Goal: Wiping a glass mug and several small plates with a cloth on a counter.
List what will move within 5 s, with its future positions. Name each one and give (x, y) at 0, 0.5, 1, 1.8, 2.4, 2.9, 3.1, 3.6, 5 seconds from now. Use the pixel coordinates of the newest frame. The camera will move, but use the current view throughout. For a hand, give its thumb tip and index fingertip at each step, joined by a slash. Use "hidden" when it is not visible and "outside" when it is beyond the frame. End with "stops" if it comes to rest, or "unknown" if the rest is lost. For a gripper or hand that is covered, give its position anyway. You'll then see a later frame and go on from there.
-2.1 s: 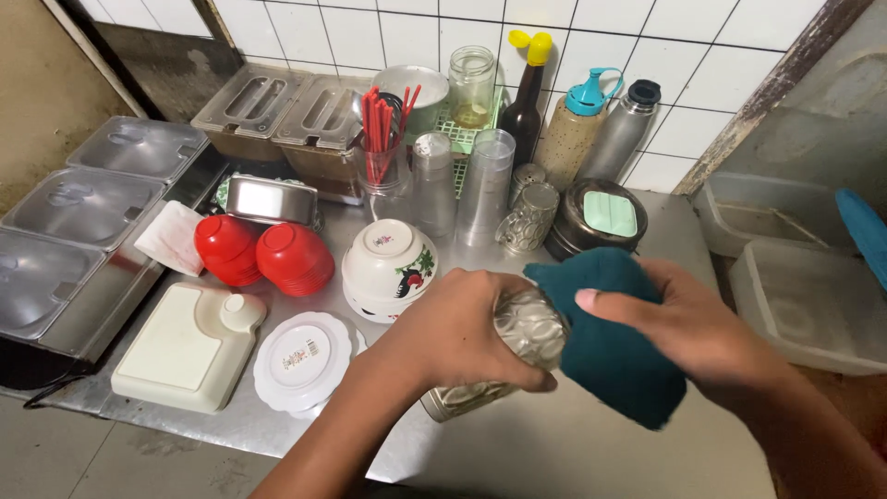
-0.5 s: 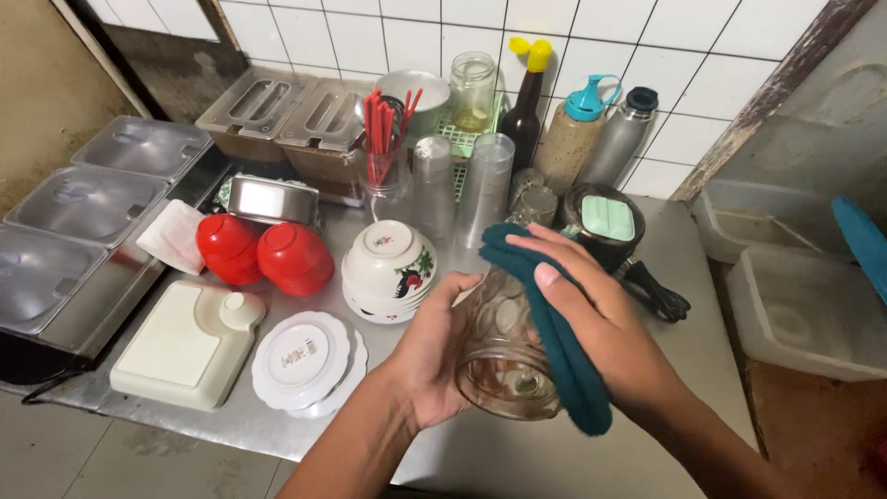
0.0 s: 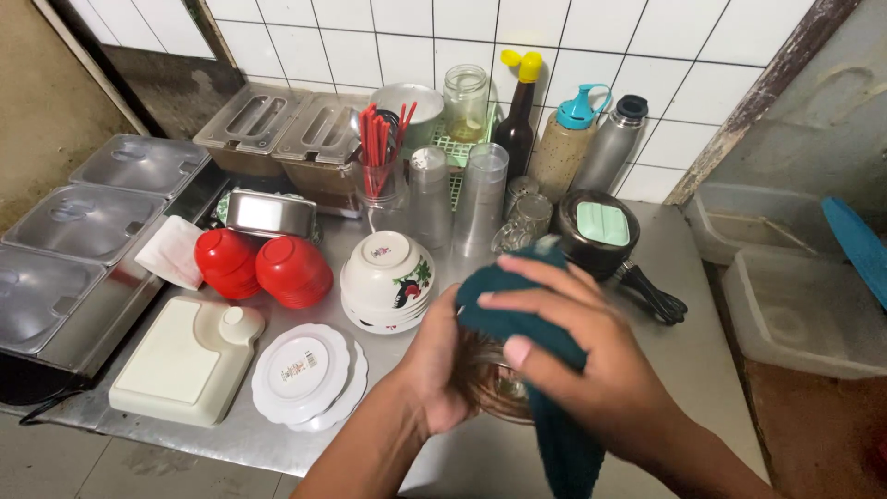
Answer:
patterned glass mug: (496, 371) (502, 360) (504, 383) (522, 364) (511, 325) (486, 365) (502, 400) (463, 436) (481, 272)
dark teal cloth: (543, 349) (548, 344) (567, 360) (613, 393) (590, 422) (546, 449) (557, 444) (568, 479) (527, 388)
left hand: (473, 280)/(529, 303) (461, 263)/(522, 282) (492, 253)/(536, 295) (548, 277)/(511, 292) (529, 275)/(479, 258) (489, 311)/(484, 310) (521, 349)/(521, 346) (519, 461)/(505, 361) (403, 322)/(427, 349)
right hand: (527, 333)/(502, 295) (516, 333)/(496, 296) (533, 318)/(526, 294) (570, 327)/(559, 333) (576, 326)/(533, 351) (540, 353)/(508, 391) (555, 349)/(512, 382) (536, 392)/(518, 401) (442, 257)/(466, 242)

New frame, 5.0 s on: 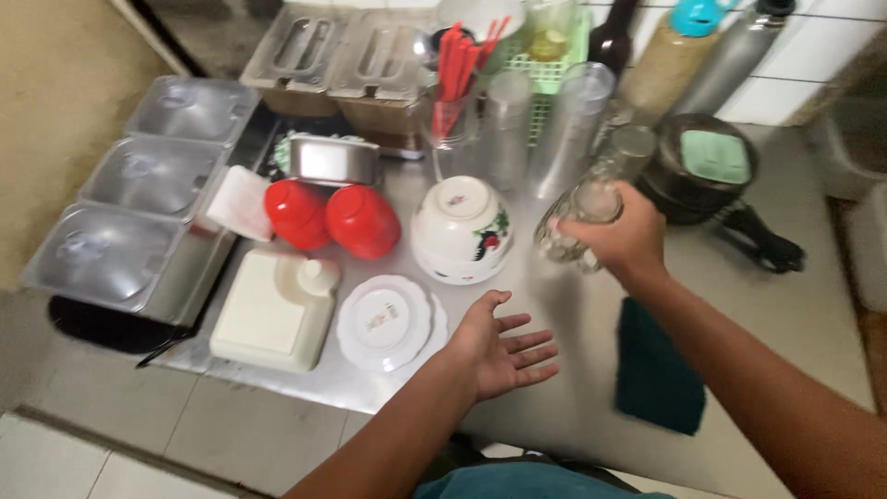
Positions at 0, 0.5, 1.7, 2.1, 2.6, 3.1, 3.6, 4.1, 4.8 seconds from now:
patterned glass mug: (578, 226) (550, 200) stops
dark teal cloth: (657, 367) (657, 367) (483, 332) (607, 262) (707, 271) (789, 305) (857, 327) (872, 341) outside
left hand: (508, 296)/(528, 320) (455, 354)/(466, 376) (361, 444)/(358, 476) (368, 430)/(369, 460) (436, 441)/(431, 462) (476, 439)/(468, 456) (487, 445)/(474, 453) (464, 445)/(462, 453) (474, 449)/(474, 451)
right hand: (556, 225)/(580, 202) (542, 240)/(586, 193) (495, 393)/(481, 327) (550, 409)/(510, 358) (633, 465)/(602, 408) (760, 331)/(785, 286) (801, 349)/(841, 309) (816, 353)/(865, 318) (832, 436)/(881, 393)

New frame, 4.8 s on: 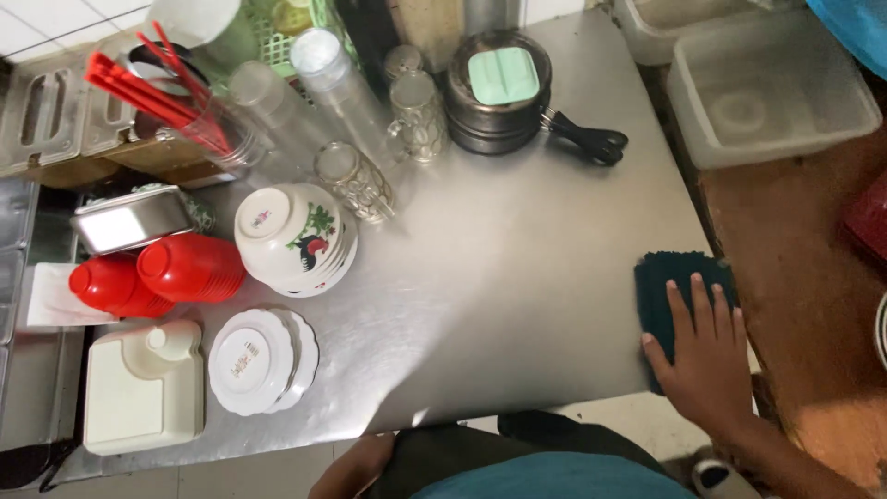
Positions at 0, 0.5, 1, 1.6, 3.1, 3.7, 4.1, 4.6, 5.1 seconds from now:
dark teal cloth: (682, 305) (647, 295) (564, 299) (510, 269) (413, 320) (409, 322) (148, 275) (30, 351) outside
small white plate with green ring: (251, 360) (251, 360) (251, 360) (251, 360) (247, 356) (205, 345) (103, 314) (238, 297) (199, 325)
left hand: (393, 440)/(401, 437) (392, 436)/(394, 444) (380, 464)/(382, 461) (372, 495)/(378, 494) (244, 426)/(188, 332) (130, 387)/(86, 321) outside (14, 307)/(87, 269) outside
right hand: (646, 338)/(677, 283) (629, 344)/(643, 281) (581, 352)/(561, 289) (512, 318)/(499, 257) (399, 365)/(411, 302) (402, 346)/(411, 284) (101, 296)/(153, 199) (68, 413)/(23, 333) (47, 498)/(0, 417)

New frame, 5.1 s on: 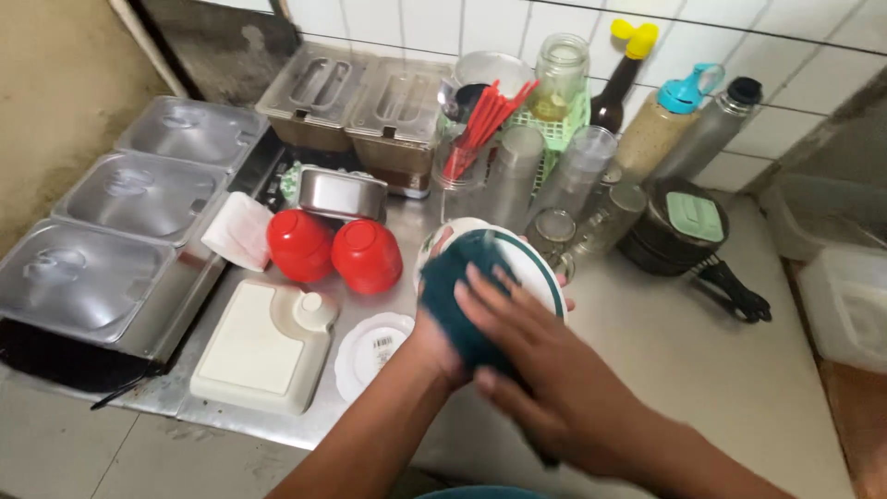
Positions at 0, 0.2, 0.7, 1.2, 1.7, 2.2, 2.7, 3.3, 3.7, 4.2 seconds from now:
dark teal cloth: (468, 298) (512, 291) (493, 296) (493, 366) (536, 334) (525, 323) (533, 331) (527, 376) (526, 363) (531, 361)
small white plate with green ring: (496, 291) (499, 311) (511, 310) (503, 296) (495, 304) (515, 329) (515, 329) (493, 311) (493, 311) (510, 339)
left hand: (443, 229)/(532, 240) (451, 238)/(526, 240) (460, 244)/(534, 263) (441, 237)/(546, 253) (448, 231)/(523, 253) (469, 253)/(547, 272) (470, 247)/(551, 276) (445, 254)/(516, 270) (441, 252)/(509, 264) (472, 260)/(547, 297)
right hand: (489, 364)/(472, 286) (517, 357)/(504, 277) (518, 344)/(509, 263) (515, 435)/(483, 333) (568, 395)/(514, 323) (552, 367)/(504, 304) (549, 362)/(490, 307) (522, 402)/(494, 349) (519, 384)/(506, 339) (511, 393)/(486, 355)

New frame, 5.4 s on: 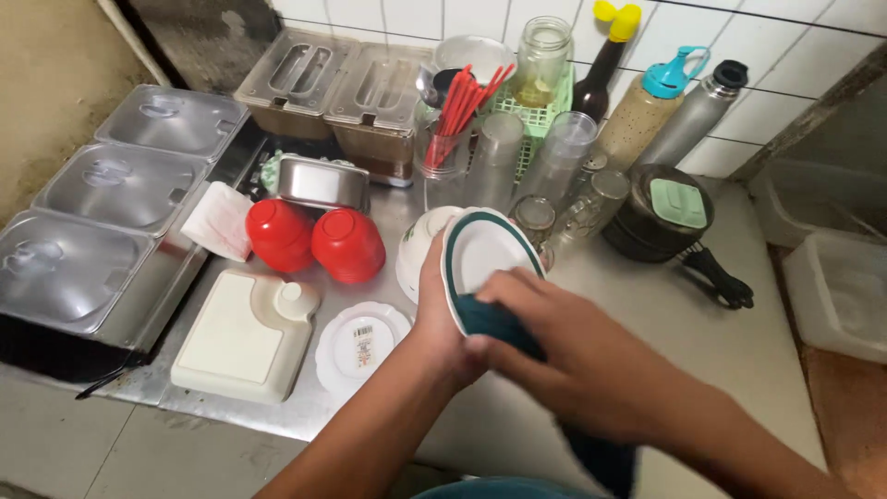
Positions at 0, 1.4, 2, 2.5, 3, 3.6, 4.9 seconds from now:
dark teal cloth: (516, 340) (545, 294) (551, 280) (525, 307) (639, 335) (634, 370) (533, 310)
small white plate with green ring: (495, 277) (528, 300) (527, 286) (531, 286) (600, 339) (613, 344) (520, 287)
left hand: (447, 222)/(507, 236) (496, 215)/(562, 227) (475, 209)/(547, 224) (468, 221)/(546, 245) (545, 250)/(620, 270) (551, 269)/(631, 296) (460, 238)/(537, 247)
right hand: (481, 339)/(488, 310) (505, 278)/(502, 237) (545, 254)/(550, 227) (542, 337)/(505, 276) (623, 351)/(608, 283) (633, 426)/(624, 343) (548, 335)/(527, 286)

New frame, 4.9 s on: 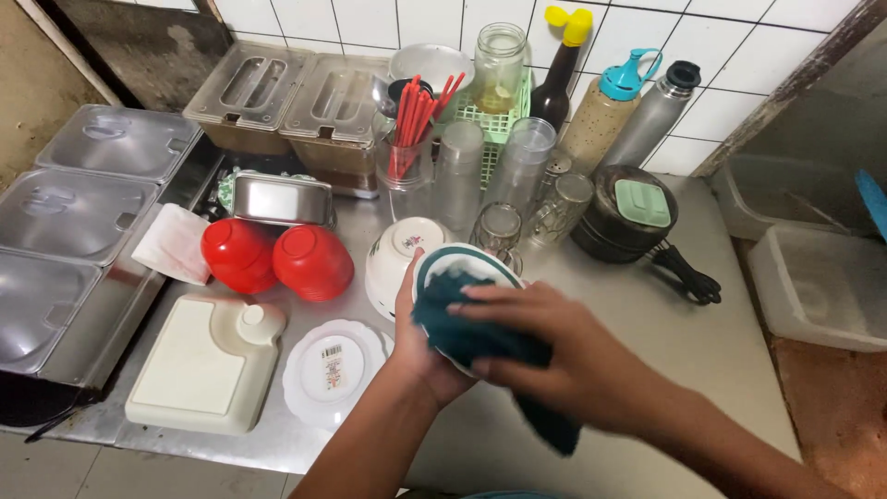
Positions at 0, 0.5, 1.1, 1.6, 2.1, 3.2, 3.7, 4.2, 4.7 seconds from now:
dark teal cloth: (478, 330) (476, 306) (437, 339) (450, 313) (477, 299) (466, 349) (477, 334) (480, 328) (481, 342)
small white plate with green ring: (471, 305) (455, 322) (456, 306) (455, 327) (453, 321) hidden (459, 353) (447, 341) (442, 336)
left hand: (409, 258)/(485, 264) (406, 257)/(461, 259) (403, 264)/(467, 269) (406, 267)/(461, 265) (386, 255)/(460, 254) (394, 273)/(473, 281) (391, 267)/(485, 268) (378, 257)/(463, 257) (374, 263)/(455, 270)
right hand: (493, 355)/(472, 306) (475, 351)/(451, 306) (459, 376)/(435, 305) (456, 369)/(428, 305) (472, 333)/(467, 269) (468, 374)/(457, 295) (470, 339)/(470, 275) (475, 344)/(483, 278) (487, 353)/(470, 291)

